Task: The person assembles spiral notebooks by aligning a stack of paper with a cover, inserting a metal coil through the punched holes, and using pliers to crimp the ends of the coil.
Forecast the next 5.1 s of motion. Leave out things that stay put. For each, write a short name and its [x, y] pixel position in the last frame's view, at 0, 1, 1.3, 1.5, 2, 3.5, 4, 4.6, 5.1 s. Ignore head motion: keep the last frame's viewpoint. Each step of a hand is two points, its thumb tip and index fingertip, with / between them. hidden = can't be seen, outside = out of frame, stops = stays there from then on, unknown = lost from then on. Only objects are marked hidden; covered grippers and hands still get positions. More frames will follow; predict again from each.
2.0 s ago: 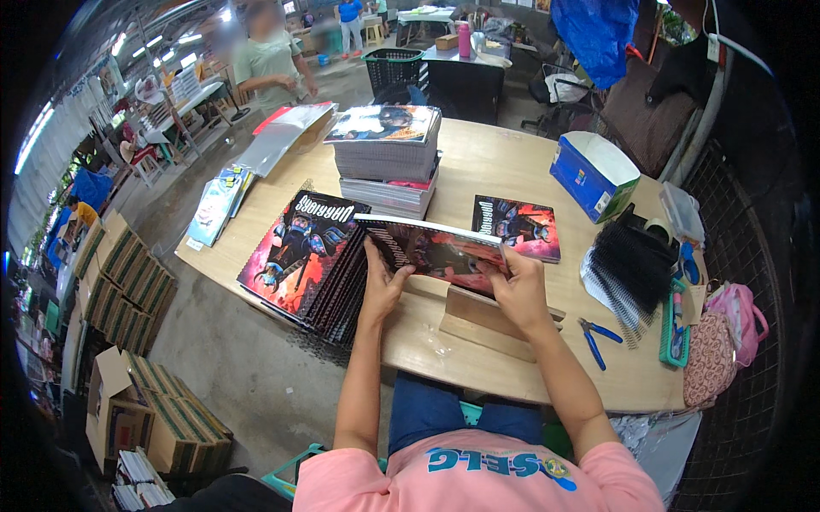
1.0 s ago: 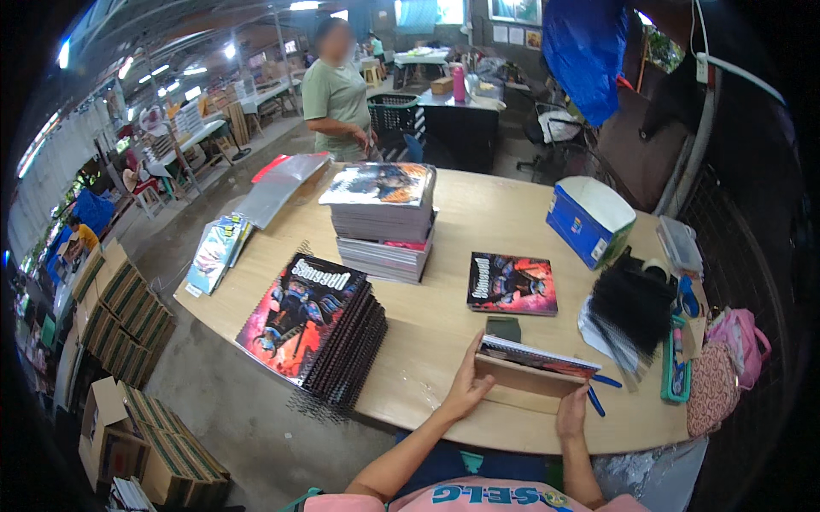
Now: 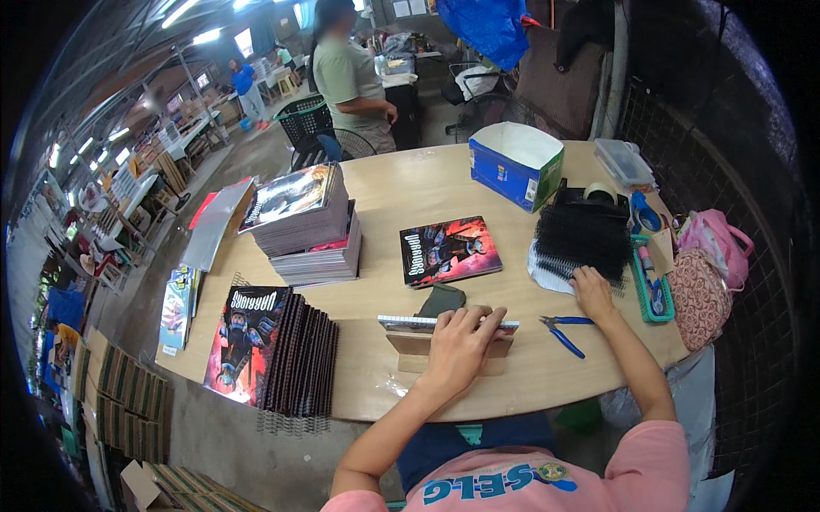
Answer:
Warriors notebook: [442, 326] [438, 324] [435, 323] [436, 325] [436, 328] [470, 326] [475, 329] stops
black spiral coil: hidden [541, 315] [541, 319] [533, 322] [537, 330] [540, 321] [549, 334] [535, 328] [519, 323]
dark green rubber pad: [442, 301] [442, 301] [442, 301] [442, 301] [442, 301] [533, 290] [517, 309] [497, 295] [491, 287]
left hand: [493, 331]/[503, 314] [498, 325]/[501, 316] [499, 325]/[501, 316] [500, 328]/[501, 320] [511, 333]/[504, 318] [456, 320]/[432, 312] [474, 327]/[445, 317] [470, 328]/[441, 316] [459, 323]/[438, 304]
right hand: [573, 284]/[576, 279] [535, 318]/[524, 308] [533, 325]/[524, 314] [525, 327]/[517, 309] [488, 299]/[480, 284] [532, 300]/[519, 299] [530, 317]/[512, 299] [506, 300]/[488, 303] [516, 271]/[486, 279]

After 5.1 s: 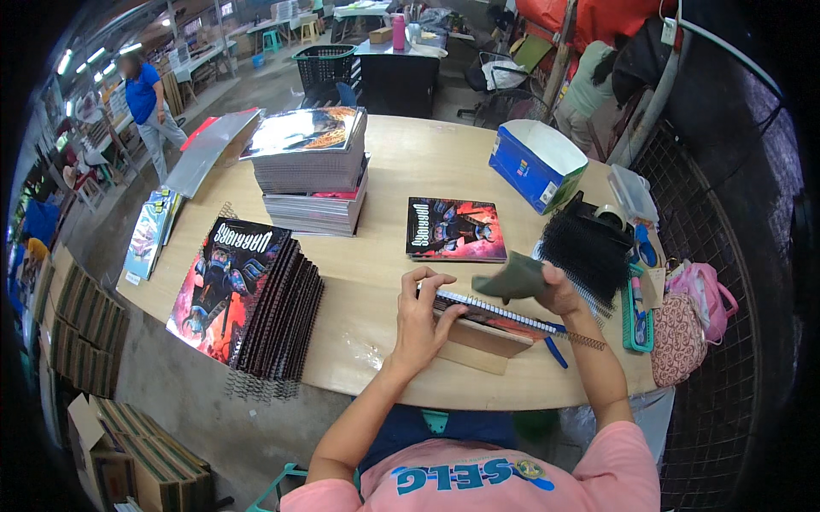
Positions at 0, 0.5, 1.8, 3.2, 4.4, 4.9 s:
black spiral coil: [528, 321] [527, 321] [527, 320] [499, 322] [490, 309] [495, 310]
dark green rubber pad: [512, 279] [513, 274] [554, 266] [461, 290] stops
blue-handled pliers: [552, 343] [552, 343] [552, 343] [552, 343] [565, 326] [479, 284]
left hand: [464, 308]/[448, 284] [446, 299]/[443, 289] [459, 305]/[450, 292] [421, 301]/[418, 283] [431, 295]/[426, 279] [441, 297]/[434, 285]
right hand: [538, 269]/[503, 269] [530, 272]/[509, 268] [596, 252]/[545, 251] [473, 285]/[468, 293] [557, 338]/[570, 317] [488, 291]/[478, 260]

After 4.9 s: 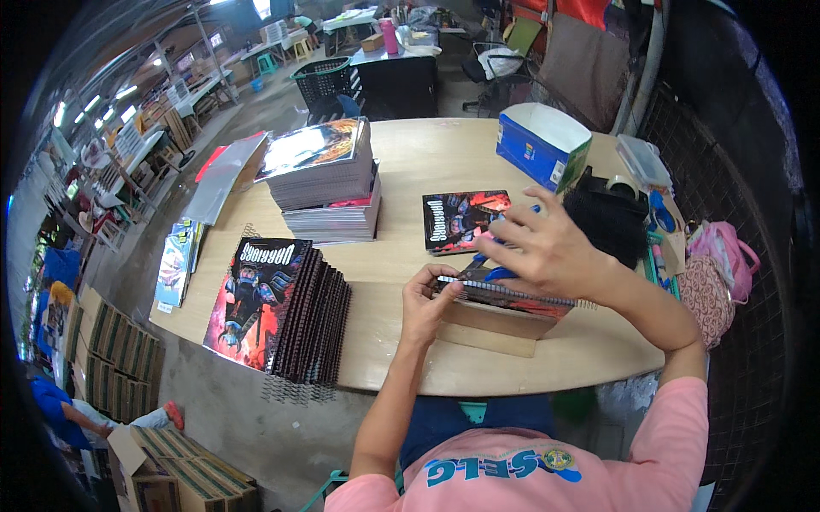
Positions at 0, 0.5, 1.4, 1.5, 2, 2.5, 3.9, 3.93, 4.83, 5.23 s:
Warriors notebook: [506, 297] [509, 299] [267, 236] [237, 279] [253, 297] stops
Warriors notebook: [461, 220] [461, 220] [461, 220] [461, 220] [461, 220] [465, 191] [411, 266] [404, 259] [474, 297] [472, 293]
black spiral coil: [515, 292] [521, 292] [208, 281] [190, 305] [222, 281] stops
blue-handled pliers: [487, 264] [448, 271] [581, 311] [576, 311] [583, 318] stops
wooden binding stand: [493, 328] [493, 328] [493, 328] [493, 328] [489, 311] [502, 306] stops
left hand: [461, 285]/[454, 274] [466, 285]/[452, 256] [180, 218]/[186, 204] [172, 269]/[173, 263] [435, 273]/[410, 238] [424, 207]/[410, 205] [390, 293]/[348, 257] [392, 291]/[347, 257] [445, 301]/[418, 269] [526, 303]/[541, 280]
right hand: [503, 272]/[488, 243] [476, 267]/[468, 252] [581, 319]/[590, 300] [576, 317]/[584, 299] [538, 324]/[562, 274] [552, 252]/[582, 209] [462, 272]/[443, 249] [467, 269]/[449, 247] [553, 299]/[534, 284] [588, 250]/[591, 241]

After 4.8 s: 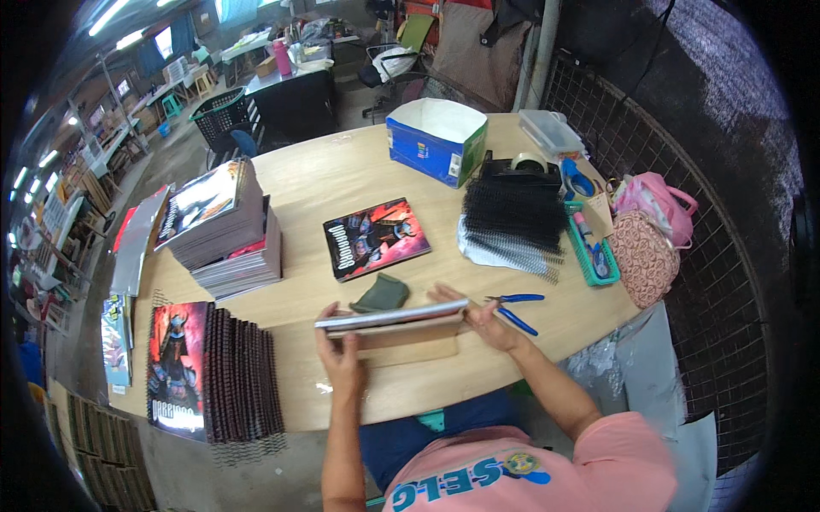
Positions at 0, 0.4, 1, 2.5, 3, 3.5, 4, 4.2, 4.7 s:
Warriors notebook: [392, 317] [384, 318] [381, 318] [381, 323] [414, 317] [419, 305] [412, 310] [410, 307] [402, 313]
black spiral coil: hidden hidden [497, 291] [464, 312] [477, 308] [457, 281] [447, 284] [440, 279] [423, 289]
dark green rubber pad: [382, 293] [382, 293] [382, 293] [424, 262] [464, 282] [443, 265] [432, 265] [422, 266] [411, 261]
left hand: [362, 330]/[330, 301] [445, 315]/[455, 289] [452, 315]/[459, 299] [450, 311]/[436, 302] [431, 315]/[417, 303] [401, 306]/[384, 297] [378, 304]/[365, 297] [369, 304]/[357, 297] [344, 306]/[339, 297]
right hand: [477, 299]/[456, 287] [507, 238]/[508, 229] [484, 299]/[481, 290] [437, 283]/[417, 274] [471, 273]/[454, 271] [450, 279]/[439, 272] [435, 265]/[427, 265] [423, 276]/[419, 262] [406, 274]/[392, 270]

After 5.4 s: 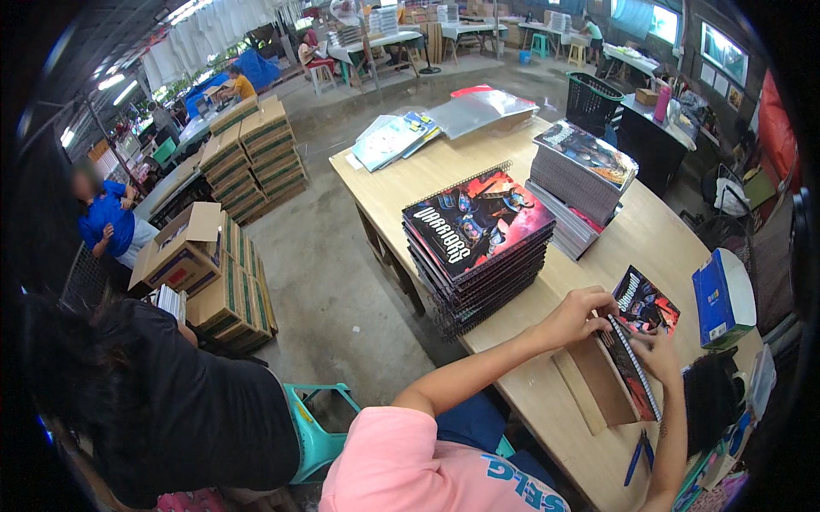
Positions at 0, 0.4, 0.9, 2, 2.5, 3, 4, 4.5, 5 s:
Warriors notebook: [628, 367] [627, 368] [627, 373] [631, 367] [673, 255] [468, 228] [491, 222] stops
black spiral coil: [638, 370] [633, 369] [635, 376] [641, 355] [697, 148] [665, 159] [553, 196] stops
dark green rubber pad: [642, 340] [634, 365] stops
blue-handled pliers: [639, 454] [639, 454] [682, 453] [635, 343] [643, 442] [644, 441] [642, 459] [649, 450] [649, 450]
left hand: [608, 328]/[617, 309] [600, 333]/[610, 317] [606, 334]/[608, 324] [619, 337]/[627, 304] [683, 160]/[673, 159] [555, 203]/[553, 198] [428, 489]/[473, 502] [399, 383]/[413, 355] [515, 490]/[520, 487]
right hand: [634, 346]/[638, 333] [634, 392]/[643, 362] [672, 448]/[688, 439] [644, 352]/[652, 335] [640, 449]/[655, 440] [642, 448]/[657, 439] [621, 472]/[633, 446] [417, 432]/[406, 387] [541, 502]/[545, 486]

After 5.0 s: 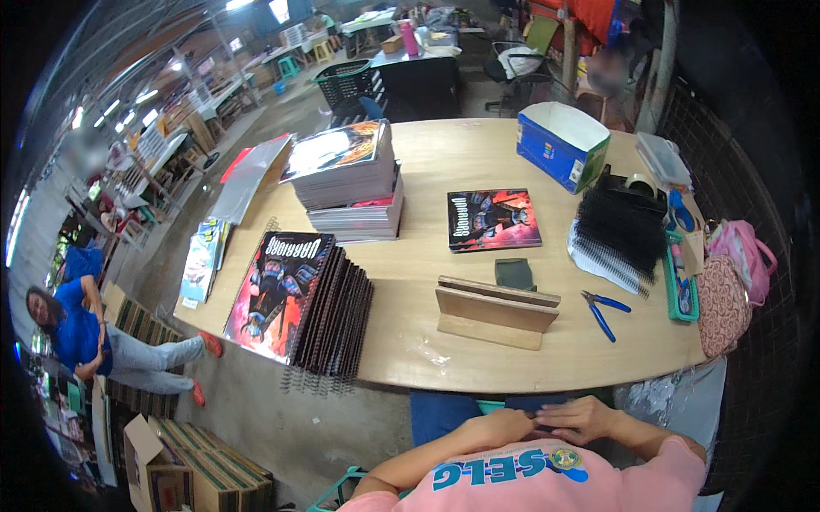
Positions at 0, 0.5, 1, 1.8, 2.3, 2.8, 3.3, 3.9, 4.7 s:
Warriors notebook: [493, 219] [493, 219] [493, 219] [493, 219] [480, 210] [429, 253] [421, 260] [494, 294] [491, 289]
left hand: [525, 438]/[528, 431] [531, 411]/[543, 399] [560, 459]/[596, 435] [462, 302]/[476, 282] [444, 211]/[427, 201] [409, 265]/[376, 225] [410, 272]/[381, 236] [468, 304]/[433, 272] [577, 299]/[559, 287]
right hand: [555, 428]/[543, 417] [553, 424]/[553, 414] [586, 449]/[581, 417] [587, 323]/[585, 310] [541, 251]/[556, 223] [472, 264]/[467, 250] [467, 274]/[461, 267] [577, 287]/[559, 269] [590, 285]/[586, 273]

